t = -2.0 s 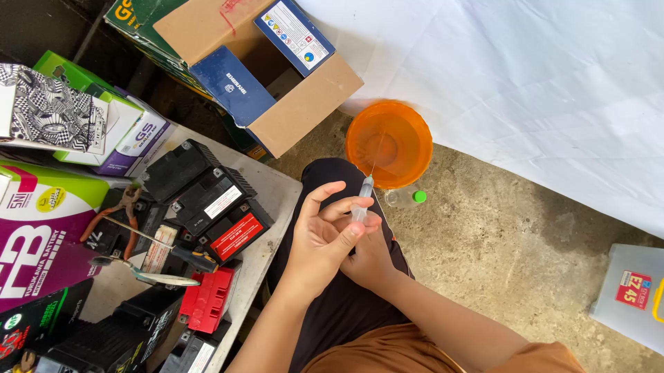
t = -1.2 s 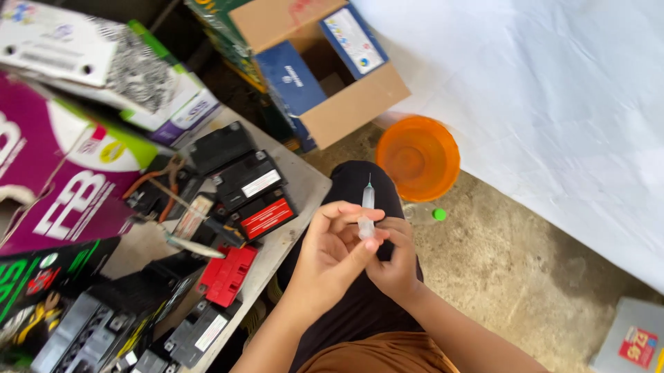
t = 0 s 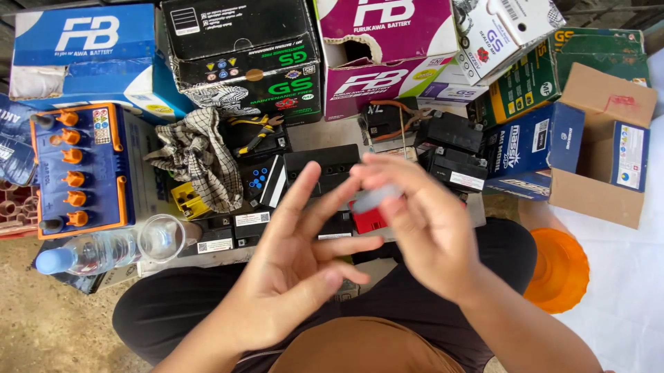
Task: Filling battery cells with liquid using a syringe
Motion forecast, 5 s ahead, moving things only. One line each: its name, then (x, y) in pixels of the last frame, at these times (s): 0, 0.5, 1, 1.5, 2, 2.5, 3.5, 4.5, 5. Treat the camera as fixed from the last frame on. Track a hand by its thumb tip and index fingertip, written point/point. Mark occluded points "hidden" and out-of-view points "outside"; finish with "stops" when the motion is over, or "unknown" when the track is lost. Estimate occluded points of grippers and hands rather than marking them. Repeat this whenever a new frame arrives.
clear plastic syringe with needle: (376, 198) (371, 130) (350, 130) (335, 129) (371, 138) (369, 145) (368, 140) (373, 126) (371, 124)
left hand: (338, 275)/(317, 167) (311, 162)/(314, 135) (305, 160)/(309, 134) (305, 160)/(306, 130) (304, 160)/(305, 129) (307, 160)/(308, 131) (347, 149)/(370, 131) (362, 147)/(375, 127) (360, 150)/(373, 133)
right hand: (387, 202)/(372, 174) (394, 116)/(379, 96) (355, 119)/(341, 97) (334, 118)/(320, 96) (395, 122)/(383, 102) (389, 139)/(382, 117) (379, 133)/(368, 111) (382, 110)/(374, 95) (380, 109)/(374, 96)

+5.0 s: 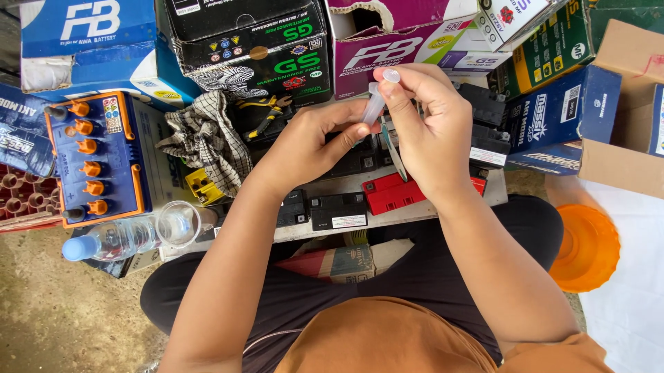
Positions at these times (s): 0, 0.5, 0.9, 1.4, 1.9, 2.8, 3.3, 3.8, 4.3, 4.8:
clear plastic syringe with needle: (376, 104) (377, 102) (377, 102) (379, 107) (380, 107) (358, 112) (362, 111) (364, 108) stops
left hand: (366, 133)/(379, 114) (366, 132)/(380, 113) (368, 134)/(380, 111) (367, 134)/(379, 117) (368, 135)/(380, 118) (354, 141)/(366, 115) (354, 141)/(364, 121) (357, 140)/(365, 128) stops
right hand: (384, 86)/(378, 72) (387, 83)/(381, 71) (389, 82)/(385, 67) (389, 91)/(387, 73) (392, 89)/(391, 72) (361, 101)/(354, 81) (366, 98)/(360, 82) (368, 90)/(364, 74) (371, 84)/(370, 70) (373, 82)/(372, 66)

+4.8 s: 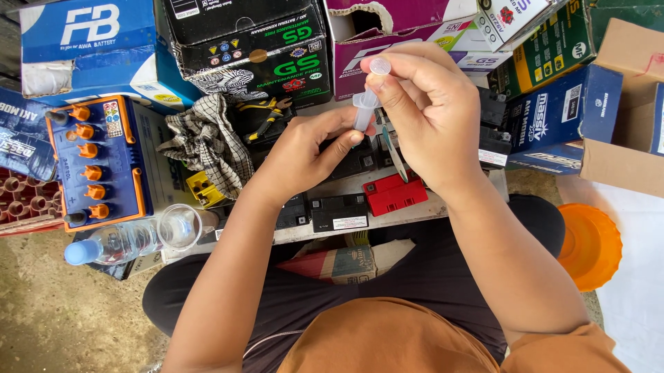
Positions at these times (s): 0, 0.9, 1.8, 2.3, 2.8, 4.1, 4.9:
clear plastic syringe with needle: (366, 105) (371, 98) (371, 93) (454, 185) (527, 239) (594, 286) (593, 296)
left hand: (358, 139)/(368, 126) (359, 137)/(371, 119) (349, 138)/(361, 105) (403, 196)/(408, 160) (507, 274)/(524, 254) (555, 284)/(587, 301) (553, 295)/(586, 305)
right hand: (372, 80)/(371, 64) (381, 71)/(378, 50) (359, 106)/(359, 74) (432, 177)/(485, 151) (509, 230)/(548, 226) (528, 284)/(571, 278) (541, 292)/(567, 286)

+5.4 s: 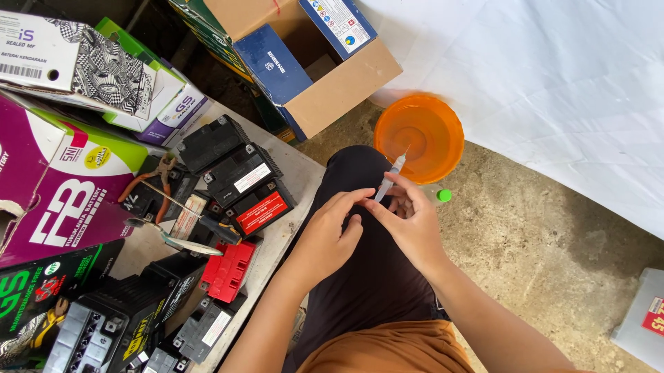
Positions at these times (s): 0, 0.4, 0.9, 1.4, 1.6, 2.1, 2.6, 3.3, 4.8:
clear plastic syringe with needle: (390, 178) (389, 180) (385, 182) (378, 181) (356, 183) (256, 245) (84, 309) outside (13, 360)
left hand: (354, 220)/(373, 191) (357, 220)/(375, 191) (356, 219)/(370, 191) (347, 225)/(359, 196) (333, 238)/(342, 207) (211, 334)/(197, 299) (118, 361)/outside (131, 361)/(51, 351) (132, 362)/(59, 346)
right hand: (366, 205)/(386, 176) (366, 205)/(384, 178) (363, 205)/(375, 183) (363, 199)/(370, 185) (346, 210)/(352, 186) (265, 244)/(256, 227) (87, 291)/(71, 279) outside (12, 354)/outside

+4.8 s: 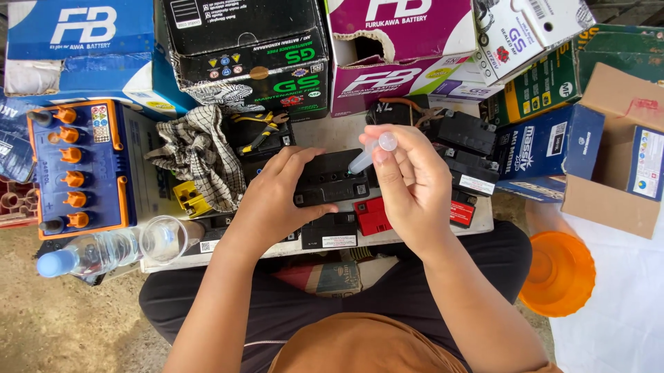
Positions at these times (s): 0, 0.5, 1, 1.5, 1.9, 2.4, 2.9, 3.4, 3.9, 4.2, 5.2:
left hand: (331, 212)/(322, 153) (335, 214)/(325, 149) (346, 181)/(362, 153) (351, 172)/(365, 156) (349, 173)/(364, 153) (350, 169)/(365, 150) stops
right hand: (376, 153)/(371, 133) (376, 153)/(366, 133) (366, 159)/(359, 143) (365, 153)/(359, 138) (363, 151)/(355, 138) (365, 145)/(360, 128) (367, 140)/(362, 123) (368, 135)/(362, 121) stops

